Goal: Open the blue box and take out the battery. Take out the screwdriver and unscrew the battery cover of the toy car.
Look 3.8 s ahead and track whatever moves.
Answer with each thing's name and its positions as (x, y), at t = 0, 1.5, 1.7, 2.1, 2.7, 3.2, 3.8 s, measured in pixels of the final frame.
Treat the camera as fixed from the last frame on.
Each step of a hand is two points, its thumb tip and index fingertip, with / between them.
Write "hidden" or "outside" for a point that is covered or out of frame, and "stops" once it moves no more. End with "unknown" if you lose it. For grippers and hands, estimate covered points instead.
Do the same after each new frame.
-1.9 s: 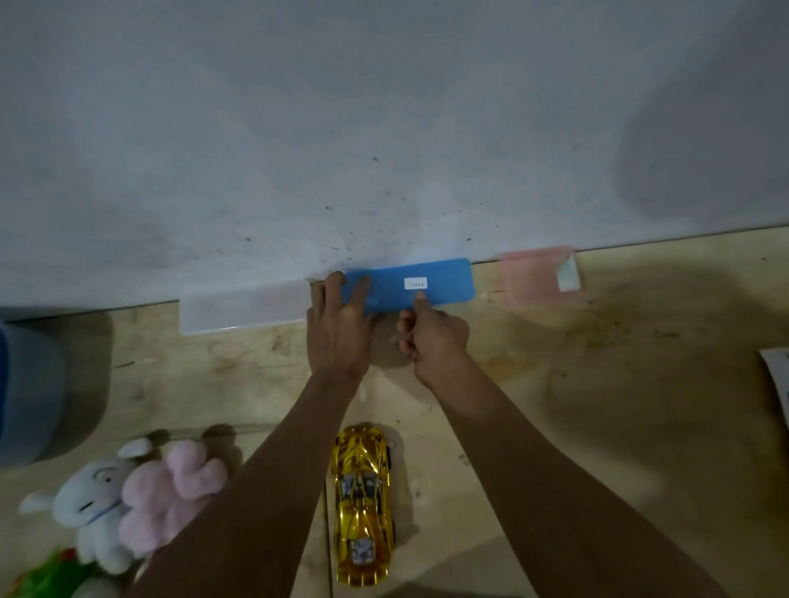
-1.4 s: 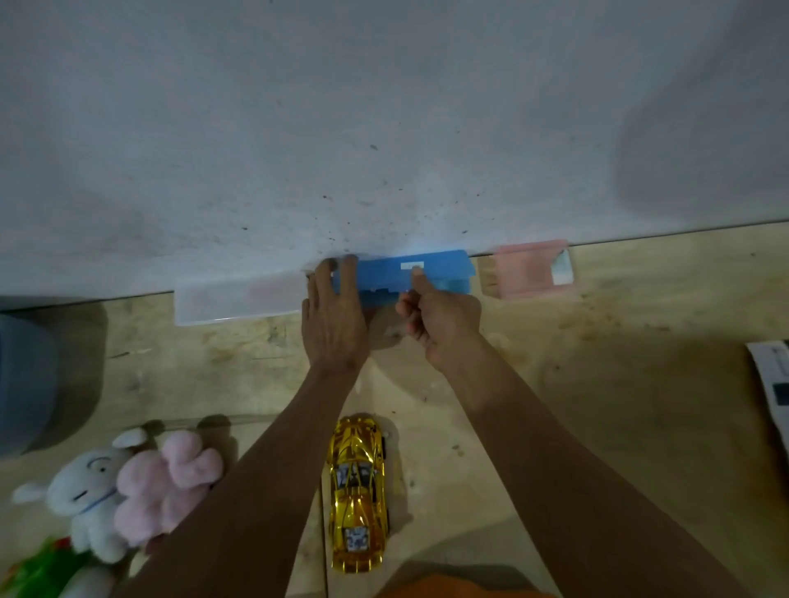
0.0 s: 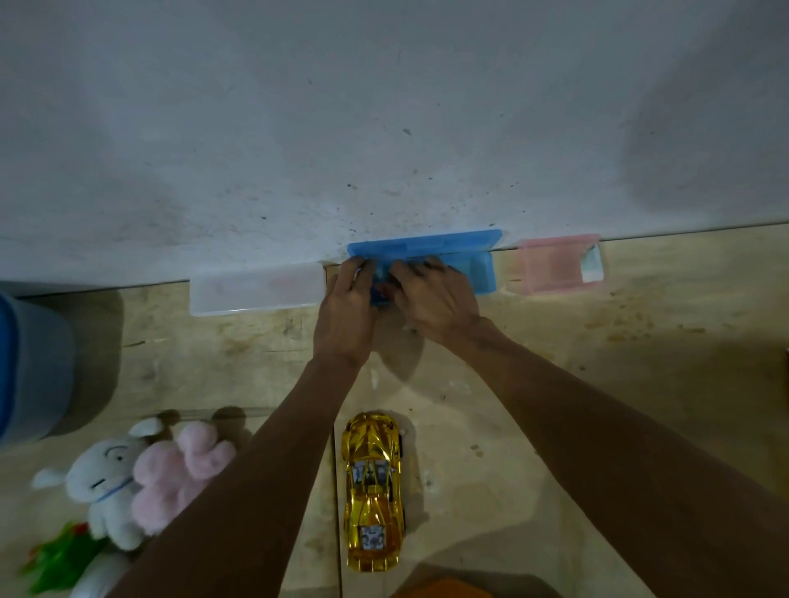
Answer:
bunch of blue batteries: hidden (426, 321) (426, 322) (445, 336) stops
left hand: (371, 308)/(365, 263) (376, 310)/(367, 261) (376, 309)/(366, 260) (376, 308)/(367, 260) (386, 308)/(354, 283) (400, 296)/(377, 267) (320, 331)/(311, 292)
right hand: (387, 283)/(402, 282) (438, 324)/(444, 318) (436, 324)/(443, 312) (463, 308)/(473, 286) (475, 275)/(481, 268) (457, 302)/(462, 280) (396, 314)/(404, 293)

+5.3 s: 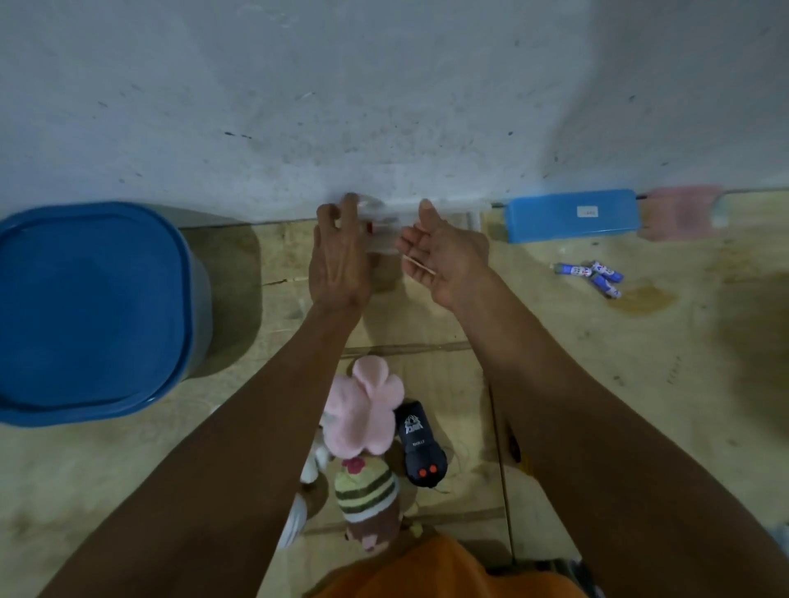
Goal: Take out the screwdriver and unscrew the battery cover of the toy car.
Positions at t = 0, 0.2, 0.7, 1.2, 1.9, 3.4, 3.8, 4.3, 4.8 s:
gold toy car: (518, 450) (518, 450) (518, 450) (518, 450) (518, 450) (604, 455) (594, 521) (585, 592) outside
red and clear screwdriver: (390, 228) (390, 228) (393, 230) (389, 254) (511, 262) outside outside outside outside
black battery cover: hidden hidden hidden hidden hidden hidden (618, 542) outside outside
left hand: (370, 244)/(357, 199) (380, 257)/(330, 203) (378, 253)/(348, 222) (382, 260)/(351, 234) (372, 264)/(353, 227) (627, 460)/(639, 417) (662, 580)/(581, 461) outside/(572, 514) outside/(658, 571)
right hand: (417, 206)/(411, 227) (418, 208)/(419, 201) (412, 223)/(410, 229) (397, 242)/(395, 243) (500, 251)/(498, 252) (775, 398)/outside (785, 482)/outside (781, 591)/outside outside

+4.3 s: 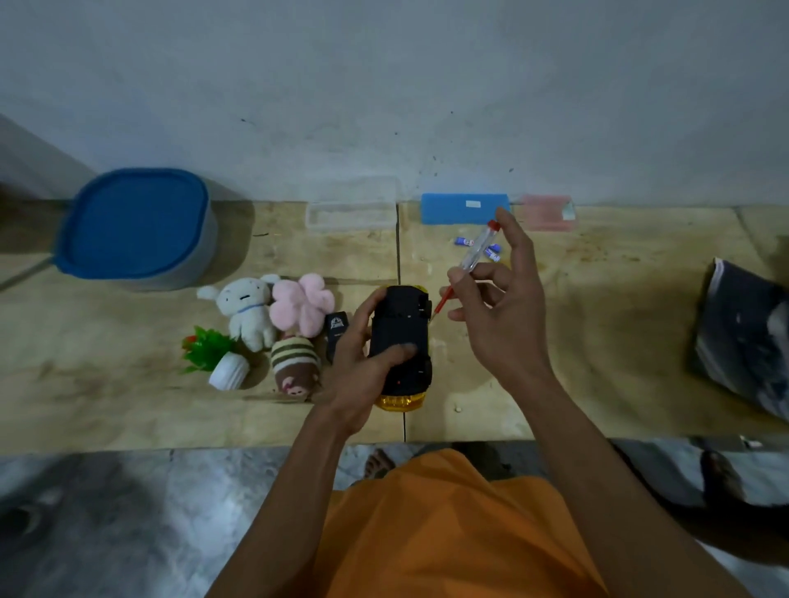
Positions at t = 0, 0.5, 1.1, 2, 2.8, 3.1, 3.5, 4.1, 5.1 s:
gold toy car: (401, 346) (415, 336) (426, 329) (422, 328) (422, 331) (422, 333) (420, 331) (422, 339) (412, 345)
red and clear screwdriver: (466, 268) (468, 258) (482, 255) (465, 253) (465, 254) (458, 255) (461, 254) (453, 260) (443, 316)
black battery cover: (401, 344) (421, 328) (435, 319) (428, 318) (429, 322) (428, 324) (425, 322) (429, 330) (411, 338)
left hand: (414, 352)/(391, 290) (442, 358)/(410, 278) (450, 356)/(419, 269) (448, 356)/(417, 266) (447, 359)/(416, 268) (448, 361)/(416, 271) (447, 360)/(415, 268) (448, 369)/(419, 278) (432, 384)/(401, 287)
right hand: (458, 271)/(501, 210) (462, 262)/(503, 201) (475, 255)/(522, 199) (454, 254)/(497, 192) (453, 257)/(493, 193) (446, 258)/(482, 191) (457, 262)/(477, 198) (440, 264)/(456, 200) (417, 314)/(402, 304)

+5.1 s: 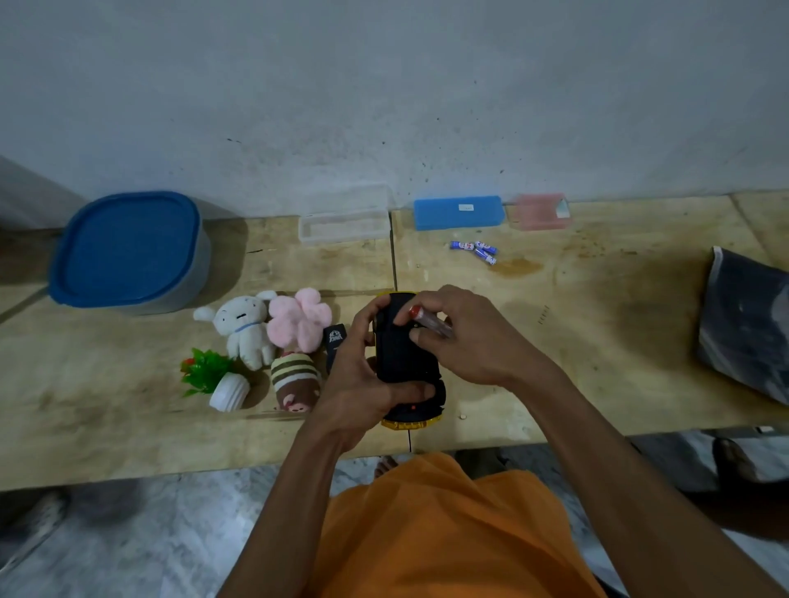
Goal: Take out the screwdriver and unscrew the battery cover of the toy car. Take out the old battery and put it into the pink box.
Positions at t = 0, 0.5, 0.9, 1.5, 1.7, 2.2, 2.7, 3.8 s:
gold toy car: (409, 360) (423, 363) (433, 339) (434, 337) (432, 334) (456, 328) (464, 316) (467, 314)
red and clear screwdriver: (440, 328) (472, 338) (521, 284) (480, 317) (488, 309) (504, 325) hidden hidden
black battery cover: (407, 356) (425, 356) (484, 288) (462, 327) stops
bunch of blue batteries: hidden hidden (430, 336) (432, 333) (429, 331) (456, 325) (464, 313) (467, 307)
left hand: (433, 398)/(396, 300) (447, 401)/(414, 308) (457, 371)/(421, 295) (461, 363)/(416, 293) (458, 361)/(415, 290) (483, 358)/(441, 284) (491, 349)/(448, 272) (495, 348)/(454, 269)
right hand: (413, 327)/(398, 318) (435, 336)/(435, 332) (486, 282)/(487, 279) (462, 320)/(462, 318) (476, 308)/(478, 318) (492, 315)/(501, 318) (483, 296)/(475, 296) (471, 291)/(478, 281)

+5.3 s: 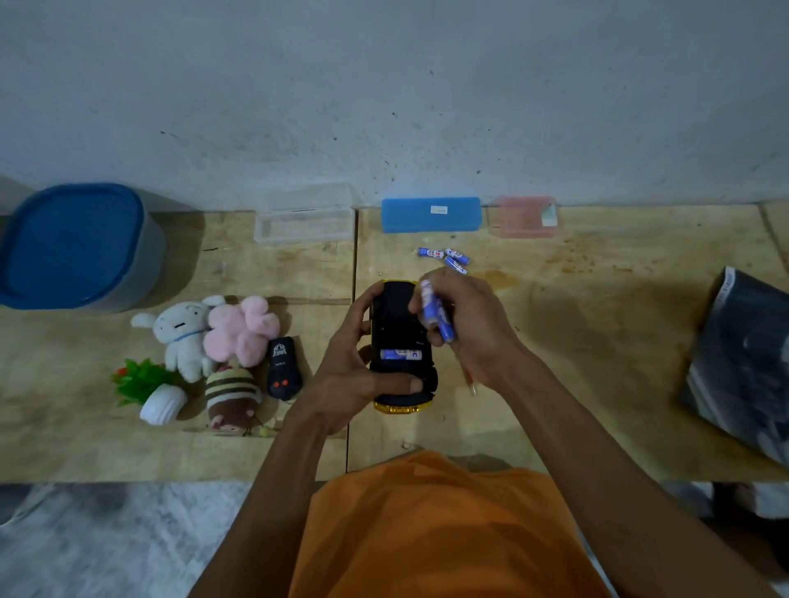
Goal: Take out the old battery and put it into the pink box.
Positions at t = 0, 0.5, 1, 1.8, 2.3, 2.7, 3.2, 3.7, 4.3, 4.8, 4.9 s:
gold toy car: (401, 346) (388, 334) (386, 336) (337, 371) (353, 348) (339, 349) (345, 339) stops
bunch of blue batteries: (434, 312) (390, 344) (389, 341) (449, 345) (446, 380) (433, 389) (520, 350) (564, 274) (546, 265) (578, 243) (586, 229)
left hand: (420, 395)/(391, 290) (408, 381)/(372, 279) (405, 381)/(371, 283) (359, 406)/(320, 327) (363, 387)/(349, 307) (347, 390)/(330, 310) (381, 321)/(351, 272) (526, 238)/(510, 211) (520, 225)/(507, 208) (520, 225)/(499, 193) (518, 230)/(499, 202)
right hand: (427, 280)/(415, 298) (416, 338)/(402, 340) (418, 334)/(403, 335) (438, 300)/(439, 320) (438, 321)/(428, 344) (421, 334)/(421, 350) (503, 291)/(509, 305) (551, 226)/(548, 235) (536, 227)/(536, 235) (552, 208)/(553, 211) (557, 193)/(555, 193)

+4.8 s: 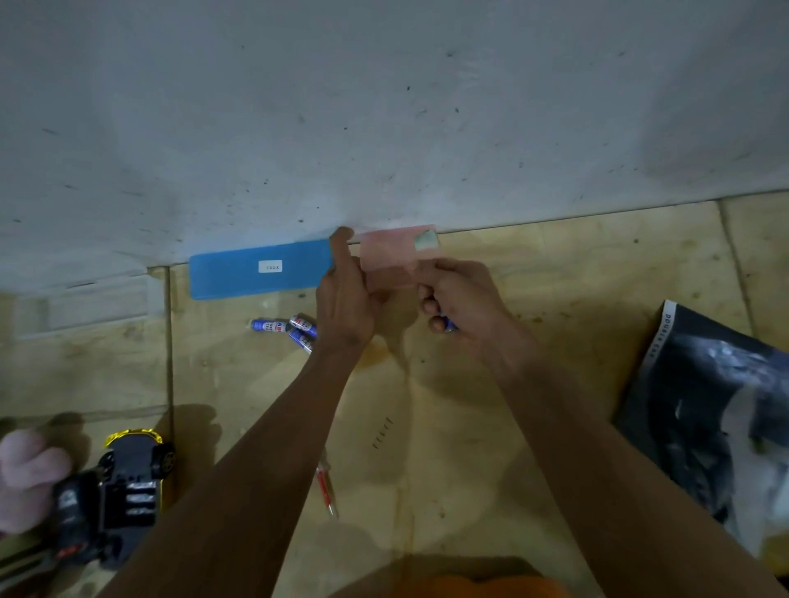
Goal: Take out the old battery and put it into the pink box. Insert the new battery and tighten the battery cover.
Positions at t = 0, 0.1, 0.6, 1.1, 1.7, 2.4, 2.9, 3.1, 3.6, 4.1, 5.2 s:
gold toy car: (133, 496) (133, 496) (133, 496) (133, 496) (133, 496) (133, 496) (133, 496) (133, 496) (135, 495) (135, 493) (119, 553)
bunch of blue batteries: (288, 329) (288, 329) (288, 329) (288, 329) (288, 329) (288, 329) (288, 329) (288, 329) (272, 328) (273, 325) (179, 523)
bunch of blue batteries: (448, 323) (455, 304) (432, 260) (418, 258) (395, 255) stops
left hand: (384, 278)/(349, 235) (382, 288)/(350, 250) (398, 294)/(363, 249) (404, 285)/(369, 235) (384, 285)/(369, 235) (393, 278)/(375, 241) (373, 289)/(377, 257) (322, 322)/(316, 281) (164, 482)/(100, 450) (165, 491)/(110, 448) (154, 554)/(92, 481)
right hand: (410, 271)/(408, 279) (410, 253)/(408, 252) (422, 267)/(413, 243) (413, 267)/(418, 236) (447, 268)/(453, 232) (422, 279)/(425, 252) (425, 293)/(422, 269) (387, 310)/(386, 278) (273, 344)/(275, 310) (261, 329)/(280, 317) (146, 528)/(151, 496)

